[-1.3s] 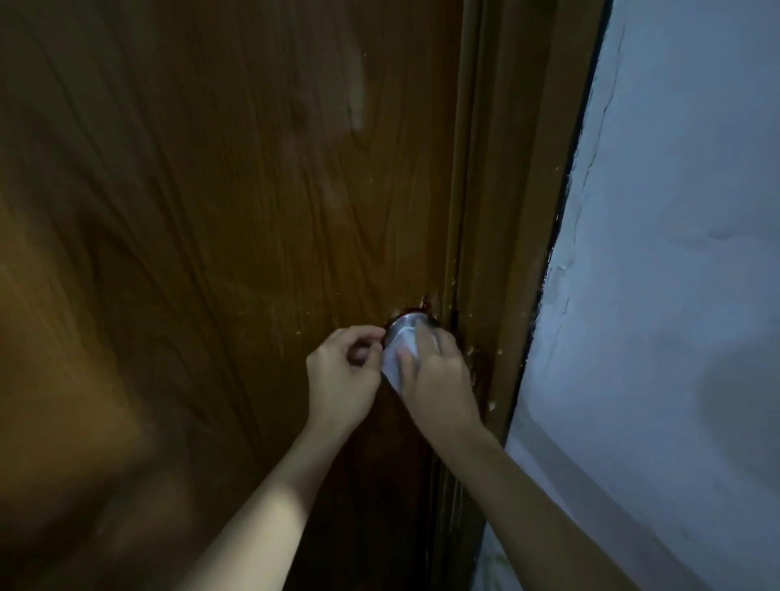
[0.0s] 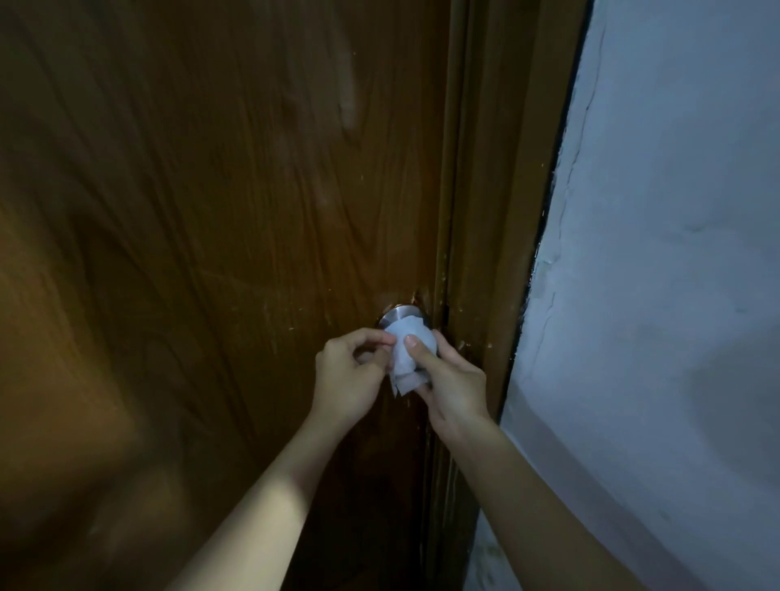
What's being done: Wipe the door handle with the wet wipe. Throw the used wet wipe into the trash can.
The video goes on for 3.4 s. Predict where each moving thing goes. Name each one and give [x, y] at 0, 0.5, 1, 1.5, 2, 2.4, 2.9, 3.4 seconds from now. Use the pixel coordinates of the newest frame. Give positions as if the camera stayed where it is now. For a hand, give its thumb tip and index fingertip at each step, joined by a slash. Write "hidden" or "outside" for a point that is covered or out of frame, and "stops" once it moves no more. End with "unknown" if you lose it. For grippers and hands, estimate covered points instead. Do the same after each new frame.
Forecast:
white wet wipe: [409, 353] [414, 349] [414, 370] [379, 360] [341, 396] [382, 462] outside outside
left hand: [386, 343]/[396, 334] [401, 340]/[396, 331] [400, 368]/[420, 364] [372, 352]/[395, 345] [326, 377]/[338, 371] [373, 430]/[383, 422] outside outside
right hand: [408, 343]/[423, 329] [415, 349]/[417, 336] [419, 387]/[424, 360] [378, 359]/[378, 343] [394, 354]/[379, 344] [406, 457]/[386, 445] outside unknown

